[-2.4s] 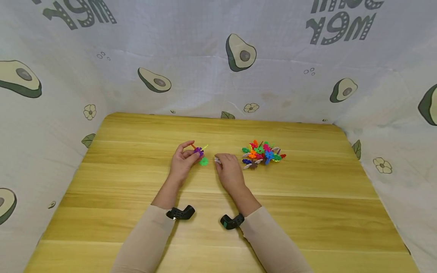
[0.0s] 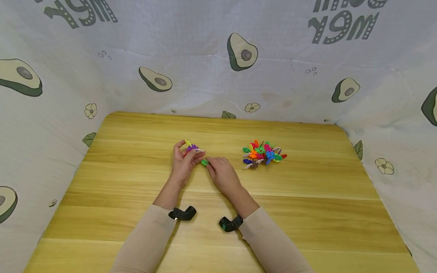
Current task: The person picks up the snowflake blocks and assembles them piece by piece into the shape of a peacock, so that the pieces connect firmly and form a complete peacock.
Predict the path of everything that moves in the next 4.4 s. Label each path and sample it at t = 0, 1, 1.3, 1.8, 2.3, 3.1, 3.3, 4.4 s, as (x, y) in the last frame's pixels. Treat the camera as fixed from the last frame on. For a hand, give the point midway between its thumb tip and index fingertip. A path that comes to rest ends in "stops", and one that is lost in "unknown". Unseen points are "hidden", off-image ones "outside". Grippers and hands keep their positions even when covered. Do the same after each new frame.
small purple, yellow and red snowflake block assembly: (192, 147) (193, 152) (197, 153) (200, 158) (201, 159) (199, 160) (198, 160) (202, 163)
green snowflake block: (204, 162) (209, 170) (215, 157) (213, 157) (213, 158) (212, 159) (212, 162) (211, 156)
left hand: (198, 145) (203, 147) (211, 152) (214, 154) (215, 155) (216, 153) (216, 153) (212, 153)
right hand: (214, 163) (214, 171) (219, 160) (219, 159) (219, 161) (217, 160) (215, 161) (266, 138)

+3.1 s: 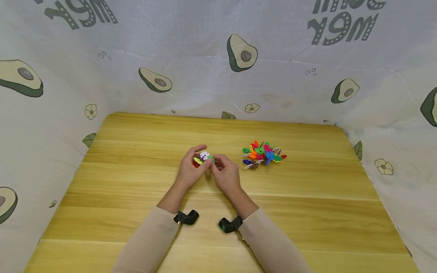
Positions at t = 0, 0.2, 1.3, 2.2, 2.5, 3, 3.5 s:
green snowflake block: (212, 159) (212, 162) (210, 157) (210, 156) (209, 154) (214, 150) (214, 150)
large multicolored snowflake block assembly: (262, 155) (262, 155) (256, 154) (255, 150) (248, 146) (231, 150) (229, 150)
right hand: (217, 161) (215, 161) (266, 138) (270, 148) (260, 144) (245, 146) (242, 146)

